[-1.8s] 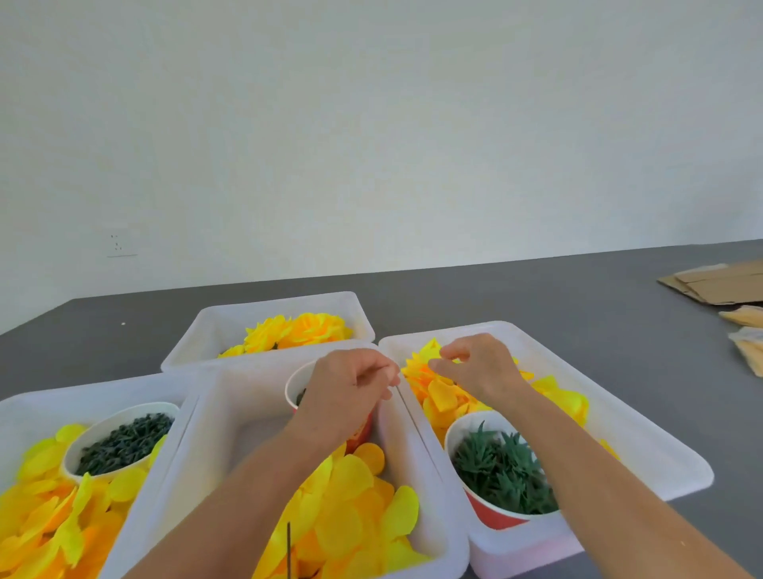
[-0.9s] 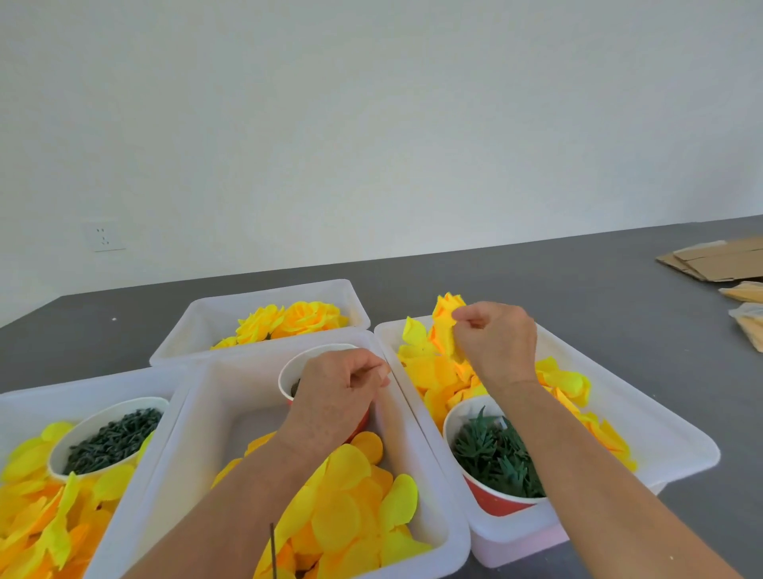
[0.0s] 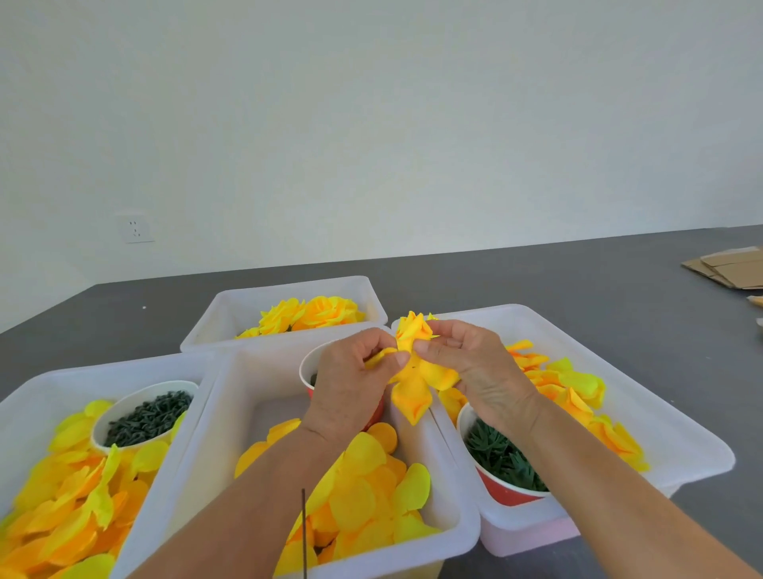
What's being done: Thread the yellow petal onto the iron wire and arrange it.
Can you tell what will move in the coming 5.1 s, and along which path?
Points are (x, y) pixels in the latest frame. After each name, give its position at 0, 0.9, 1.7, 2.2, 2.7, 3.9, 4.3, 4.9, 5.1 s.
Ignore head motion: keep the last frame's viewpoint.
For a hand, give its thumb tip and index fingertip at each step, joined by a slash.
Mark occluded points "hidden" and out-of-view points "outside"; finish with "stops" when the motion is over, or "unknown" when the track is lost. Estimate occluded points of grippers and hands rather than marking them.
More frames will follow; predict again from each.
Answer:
yellow four-lobed fabric petal: (414, 364) (409, 367) (403, 385) (402, 379) (404, 385) (406, 377) (393, 361) (403, 352) (409, 352)
left hand: (402, 350)/(401, 361) (400, 355)/(398, 354) (404, 354)/(392, 365) (393, 346)/(405, 351) (409, 342)/(402, 351) (406, 366)/(395, 354) (377, 352)/(377, 362) (383, 371)/(393, 364) (394, 379)/(398, 365)
right hand: (409, 348)/(409, 333) (412, 347)/(408, 351) (401, 359)/(437, 381) (411, 352)/(392, 361) (392, 362)/(393, 363) (407, 351)/(422, 360) (394, 346)/(399, 378) (400, 363)/(396, 375) (400, 367)/(415, 378)

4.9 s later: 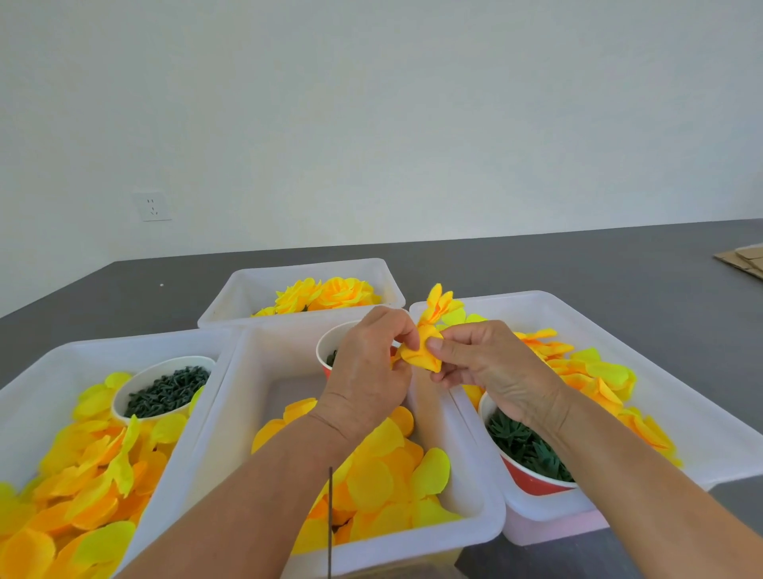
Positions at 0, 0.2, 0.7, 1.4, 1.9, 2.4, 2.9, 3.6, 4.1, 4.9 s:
yellow four-lobed fabric petal: (426, 334) (432, 334) (416, 353) (415, 341) (425, 335) (413, 340) (404, 333) (407, 332) (418, 334) (420, 322)
thin lemon-yellow fabric petal: hidden hidden hidden hidden hidden (452, 324) (472, 310) (466, 308) (489, 321) (468, 340)
left hand: (404, 353)/(415, 346) (415, 361)/(420, 348) (415, 320)/(411, 324) (399, 331)/(397, 337) (426, 327)/(417, 309) (400, 333)/(392, 324) (392, 330)/(382, 320) (395, 329)/(387, 318) (406, 327)/(396, 318) (406, 319)/(398, 310)
right hand: (422, 346)/(417, 358) (422, 350)/(437, 361) (409, 374)/(416, 375) (433, 328)/(426, 342) (420, 346)/(445, 361) (439, 322)/(442, 326) (489, 304)/(504, 299) (483, 323)/(472, 307) (476, 313)/(497, 301) (506, 314)/(522, 276)

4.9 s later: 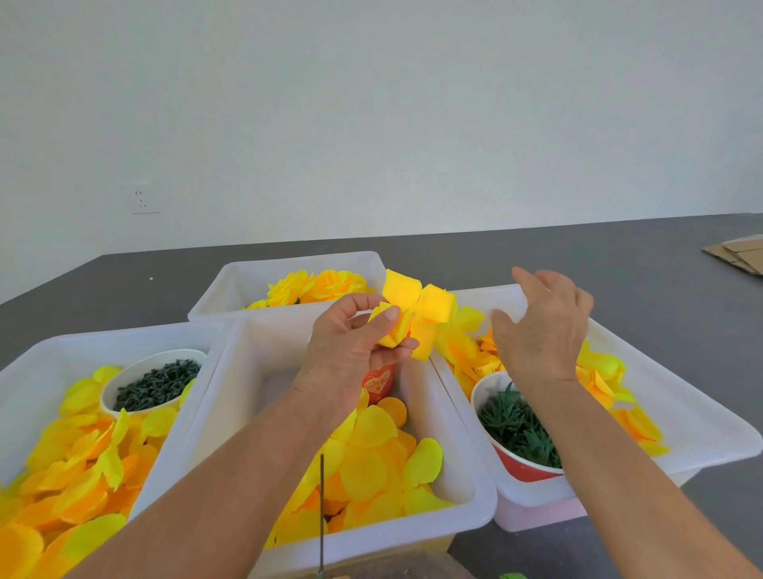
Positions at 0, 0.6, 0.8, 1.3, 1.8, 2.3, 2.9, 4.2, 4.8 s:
yellow four-lobed fabric petal: (412, 313) (414, 313) (416, 326) (418, 327) (410, 341) (394, 337) (391, 320) (404, 338) (386, 316)
thin lemon-yellow fabric petal: hidden hidden hidden hidden hidden (457, 319) (463, 309) (429, 331) (437, 298)
left hand: (398, 309)/(391, 301) (413, 326)/(406, 305) (406, 331)/(404, 319) (410, 327)/(396, 328) (408, 326)/(383, 338) (377, 318)/(384, 317) (372, 304)/(372, 312) (404, 320)/(406, 333) (377, 302)/(382, 311)
right hand: (498, 305)/(514, 267) (423, 323)/(422, 326) (437, 308)/(437, 316) (446, 309)/(449, 308) (412, 342)/(419, 331) (445, 308)/(442, 310) (454, 303)/(451, 297) (409, 348)/(428, 347) (459, 287)/(442, 289)

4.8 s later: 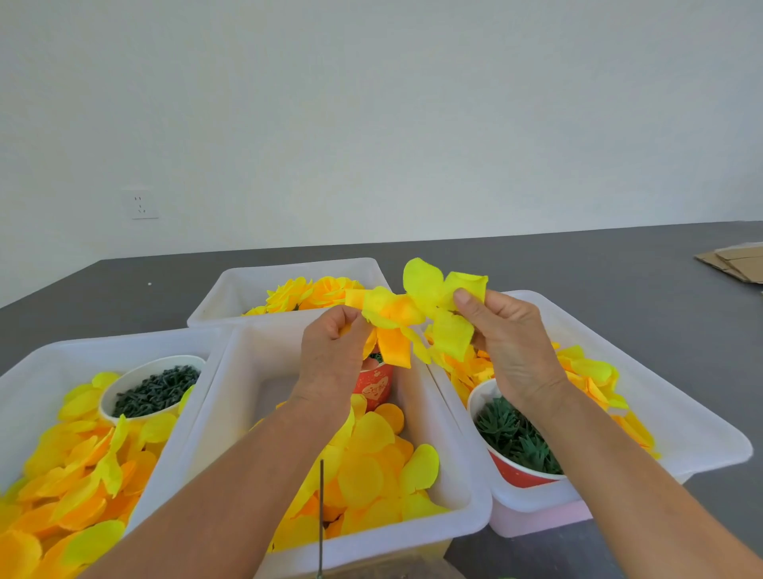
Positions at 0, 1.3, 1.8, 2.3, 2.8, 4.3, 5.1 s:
yellow four-lobed fabric petal: (384, 324) (405, 325) (387, 311) (417, 322) (488, 291) hidden hidden
thin lemon-yellow fabric petal: (434, 306) (426, 323) (490, 323) hidden hidden hidden hidden
left hand: (375, 309)/(380, 319) (398, 316)/(403, 321) (381, 327)/(376, 286) (402, 328)/(401, 289) (405, 338)/(404, 307) (370, 321)/(374, 309) (190, 320)/(202, 317)
right hand: (455, 295)/(439, 297) (429, 315)/(434, 295) (502, 320)/(508, 331) (434, 309)/(438, 295) (496, 291)/(509, 295) (514, 302)/(511, 313) (361, 326)/(356, 329)

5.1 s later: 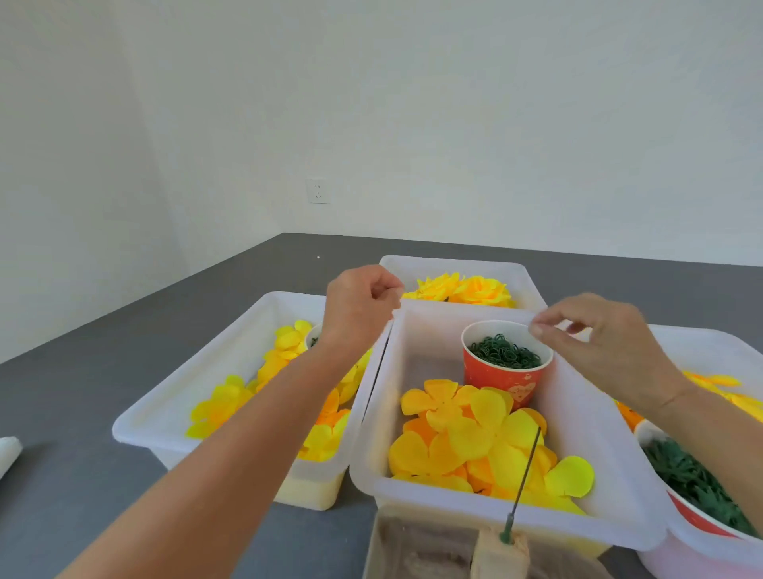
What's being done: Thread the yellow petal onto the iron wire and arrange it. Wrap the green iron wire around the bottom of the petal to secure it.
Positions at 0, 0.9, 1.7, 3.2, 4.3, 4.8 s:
small green plastic sleeve: hidden hidden hidden (478, 296) (586, 337) (589, 407)
left hand: (390, 294)/(401, 294) (332, 332)/(335, 333) (331, 331)/(332, 336) (467, 300)/(478, 297) (544, 410)/(538, 384) (552, 444)/(556, 434)
right hand: (534, 329)/(530, 330) (347, 340)/(348, 348) (342, 339)/(339, 340) (478, 307)/(481, 299) (596, 334)/(594, 333) (600, 438)/(565, 392)

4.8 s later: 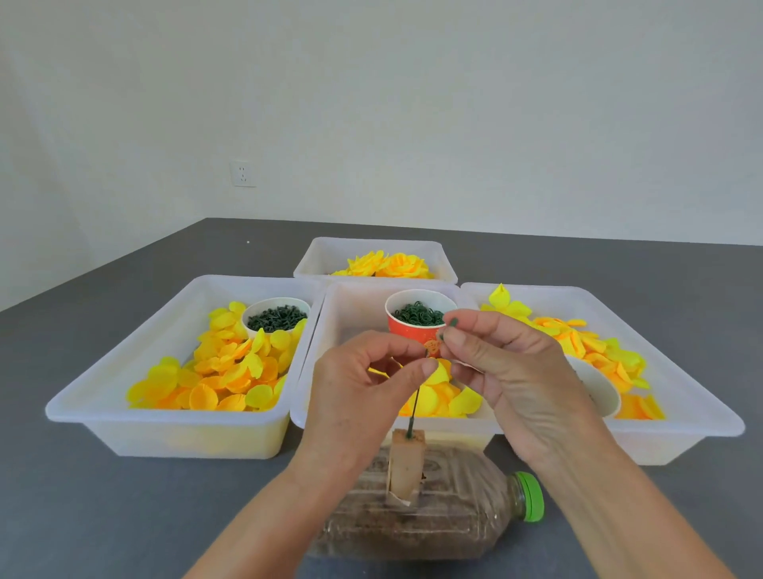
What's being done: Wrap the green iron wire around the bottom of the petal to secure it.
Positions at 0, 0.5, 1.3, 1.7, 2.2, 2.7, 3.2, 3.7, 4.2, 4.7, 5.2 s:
small green plastic sleeve: (449, 327) (437, 340) (430, 338) (427, 345) (422, 378) (416, 404) (417, 403) (417, 409) (416, 408) (413, 417) (413, 421)
left hand: (435, 362)/(435, 352) (438, 359)/(438, 357) (437, 361)/(439, 363) (435, 366)/(433, 364) (410, 371)/(423, 366) (409, 410)/(420, 402) (417, 411)/(420, 403) (415, 420)/(418, 412) (417, 417)/(421, 418) (411, 416)/(420, 419) (407, 415)/(414, 418)
right hand: (452, 344)/(438, 322) (440, 352)/(427, 332) (437, 353)/(423, 332) (422, 359)/(423, 335) (415, 392)/(418, 379) (402, 416)/(407, 414) (406, 416)/(410, 416) (414, 415)/(413, 417) (411, 413)/(415, 416) (411, 409)/(414, 423) (413, 413)/(413, 426)

